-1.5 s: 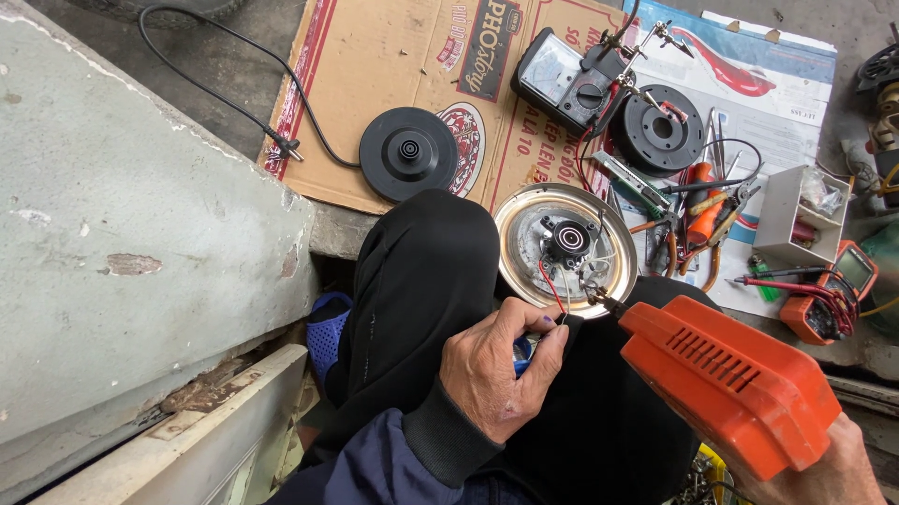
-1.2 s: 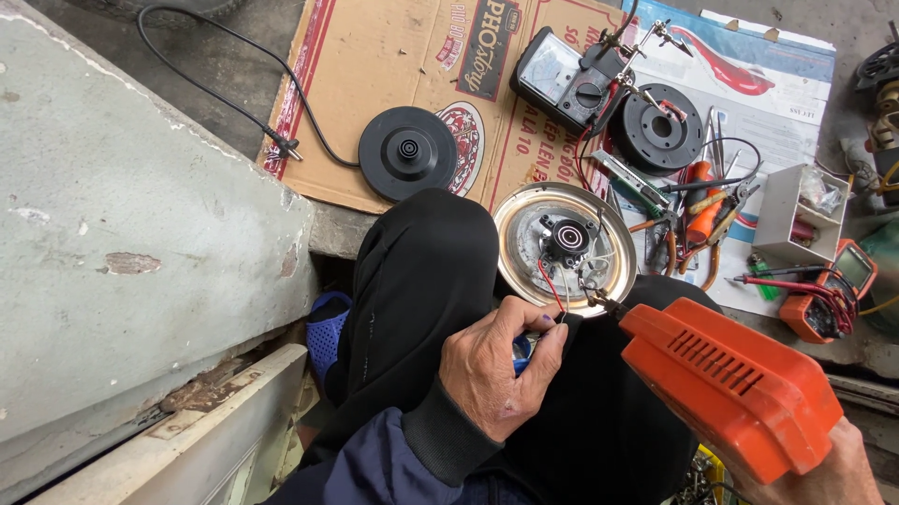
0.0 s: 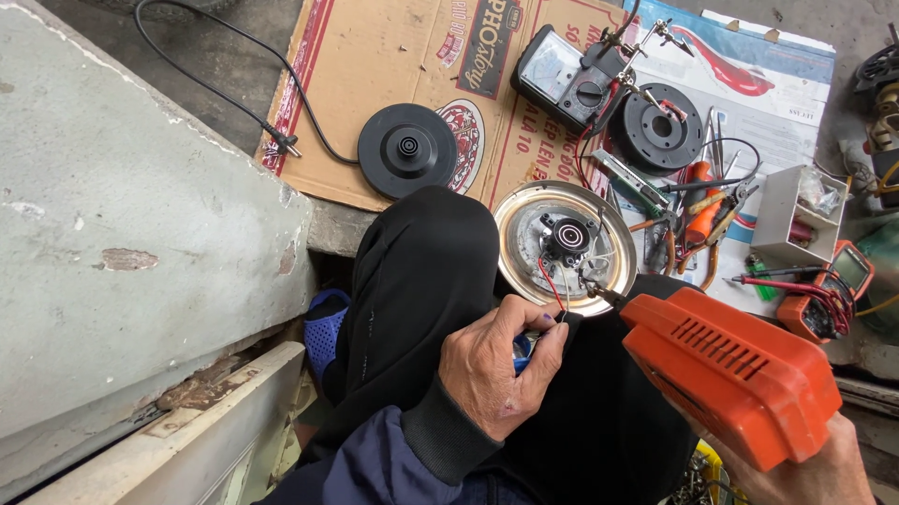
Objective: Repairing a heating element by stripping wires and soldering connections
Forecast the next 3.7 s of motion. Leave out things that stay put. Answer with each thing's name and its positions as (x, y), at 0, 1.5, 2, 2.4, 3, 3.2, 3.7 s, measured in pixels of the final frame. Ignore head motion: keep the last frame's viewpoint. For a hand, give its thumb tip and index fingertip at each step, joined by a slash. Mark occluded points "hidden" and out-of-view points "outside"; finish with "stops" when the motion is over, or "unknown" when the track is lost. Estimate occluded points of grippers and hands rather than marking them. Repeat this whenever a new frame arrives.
orange soldering gun: (726, 373) (721, 378) (721, 380) (721, 383) (722, 382) (732, 390) (799, 376)
right hand: (739, 406)/(726, 355) (775, 390)/(734, 348) (784, 381)/(735, 343) (786, 374)/(733, 340) (789, 361)/(730, 333) (785, 355)/(726, 330) (708, 377)/(693, 367)

